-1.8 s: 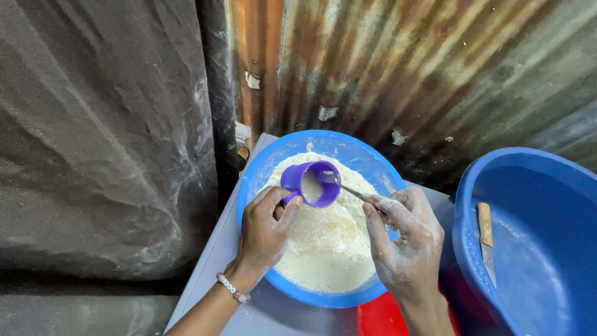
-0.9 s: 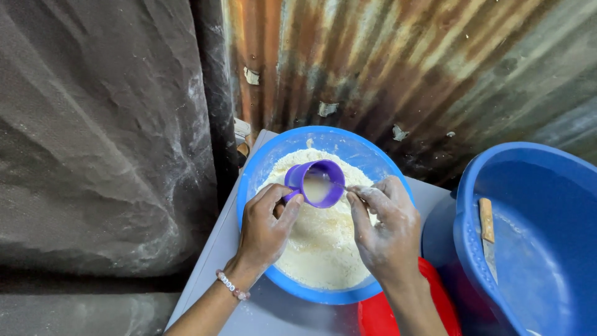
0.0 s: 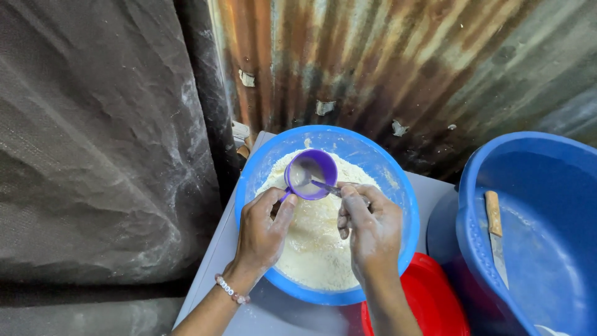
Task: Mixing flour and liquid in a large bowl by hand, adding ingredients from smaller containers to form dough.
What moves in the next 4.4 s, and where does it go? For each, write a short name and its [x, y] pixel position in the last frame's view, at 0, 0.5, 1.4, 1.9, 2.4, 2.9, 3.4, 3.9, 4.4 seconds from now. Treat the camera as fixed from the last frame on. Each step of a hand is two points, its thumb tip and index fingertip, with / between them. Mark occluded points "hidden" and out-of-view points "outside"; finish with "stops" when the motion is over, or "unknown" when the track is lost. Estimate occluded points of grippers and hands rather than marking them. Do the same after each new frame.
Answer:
metal spoon: [331, 189] [328, 187] [340, 201] [353, 210] [337, 207] [330, 193] [340, 206] stops
left hand: [292, 196]/[283, 217] [291, 197]/[290, 212] [292, 198]/[287, 213] [294, 200]/[294, 207] stops
right hand: [348, 188]/[334, 191] [338, 190]/[329, 186] [363, 204]/[351, 206] [378, 212]/[361, 214] [361, 216]/[345, 211] [344, 204]/[332, 199] [356, 217]/[338, 213] [356, 215]/[339, 207] [354, 211]/[335, 202]

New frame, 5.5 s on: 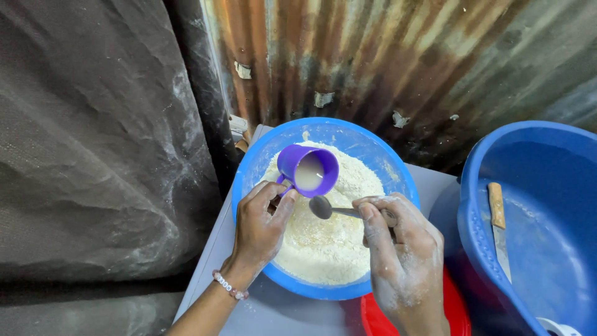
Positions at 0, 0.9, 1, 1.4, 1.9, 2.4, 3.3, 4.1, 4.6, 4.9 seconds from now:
metal spoon: [348, 212] [344, 184] [331, 188] [338, 185] [339, 185] [357, 179] [327, 185] [322, 178] [311, 178] [317, 176]
right hand: [369, 207]/[354, 210] [364, 193]/[352, 187] [349, 202]/[340, 193] [347, 207]/[341, 200] [362, 202]/[354, 190] [381, 198]/[371, 187] [341, 184]/[328, 183] [325, 192]/[324, 186] [318, 196]/[313, 186] [320, 193]/[323, 196]

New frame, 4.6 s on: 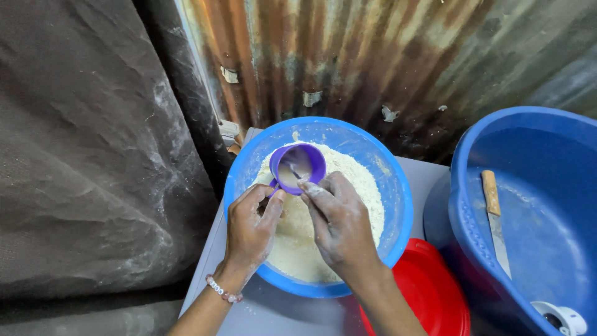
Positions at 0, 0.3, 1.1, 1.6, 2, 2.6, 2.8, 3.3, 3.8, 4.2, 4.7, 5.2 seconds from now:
purple plastic cup: [298, 168] [296, 169] [296, 169] [294, 168] [293, 169] [282, 159] [282, 147] [295, 145] [295, 144] [293, 139] [298, 123] [302, 123]
metal spoon: [298, 177] [304, 175] [328, 199] [322, 194] [329, 188] [337, 211] [337, 212] [332, 221] [333, 220] [335, 217] [329, 180] [334, 177]
left hand: [281, 192]/[283, 206] [280, 192]/[280, 207] [279, 192]/[279, 203] [279, 192]/[279, 201] [276, 188]/[276, 203] [271, 182]/[270, 187] [271, 169]/[269, 174] [289, 168]/[281, 168] [288, 167]/[281, 163] stops
right hand: [306, 195]/[301, 185] [309, 192]/[311, 195] [348, 208]/[338, 205] [332, 208]/[321, 212] [334, 185]/[333, 209] [323, 196]/[336, 195] [326, 181]/[335, 192] [319, 184]/[308, 175] [314, 177]/[307, 181] [307, 185]/[300, 180] [331, 190]/[329, 189] [344, 194]/[338, 185]

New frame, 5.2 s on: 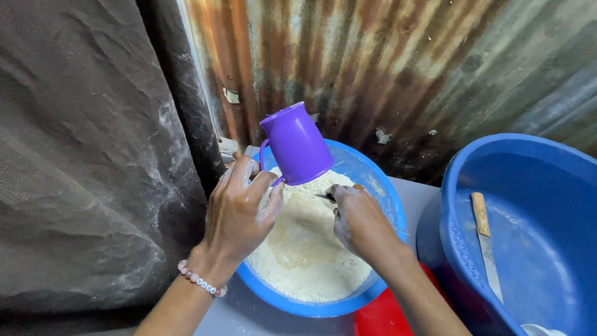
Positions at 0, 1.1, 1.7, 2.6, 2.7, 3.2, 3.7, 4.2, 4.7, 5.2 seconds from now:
purple plastic cup: [297, 145] [334, 186] [380, 187] [401, 148] [401, 154] [396, 194] [387, 201] [394, 205] stops
metal spoon: [327, 197] [357, 192] [367, 211] [382, 136] [381, 137] [383, 157] [384, 179] [386, 204] stops
round blue bowl of flour: [315, 229] [315, 229] [315, 229] [315, 229] [315, 229] [290, 235] [277, 241] stops
left hand: [279, 185]/[272, 183] [314, 199]/[308, 206] [350, 194]/[342, 213] [240, 208]/[214, 174] [236, 216]/[218, 187] [209, 217]/[210, 192] [207, 212]/[203, 181] [212, 208]/[231, 188] stops
right hand: [337, 213]/[330, 204] [368, 201]/[361, 184] [377, 211]/[408, 152] [391, 156]/[428, 135] [390, 155]/[428, 142] [389, 202]/[410, 177] [375, 206]/[392, 177] [305, 179]/[307, 188] [273, 203]/[280, 209] [267, 181]/[276, 185]

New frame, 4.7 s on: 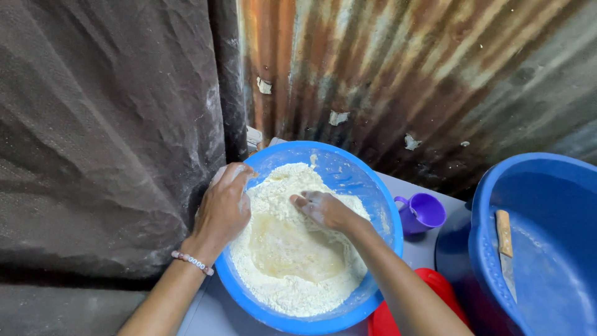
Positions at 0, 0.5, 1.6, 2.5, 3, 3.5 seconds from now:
left hand: [242, 193]/[255, 175] [241, 194]/[254, 179] [241, 193]/[255, 182] [237, 189]/[252, 180] [234, 183]/[251, 177] [239, 184]/[252, 178]
right hand: [297, 197]/[301, 203] [296, 174]/[302, 179] [318, 174]/[326, 172] [292, 249]/[298, 243] [242, 247]/[259, 244] [320, 222]/[318, 227]

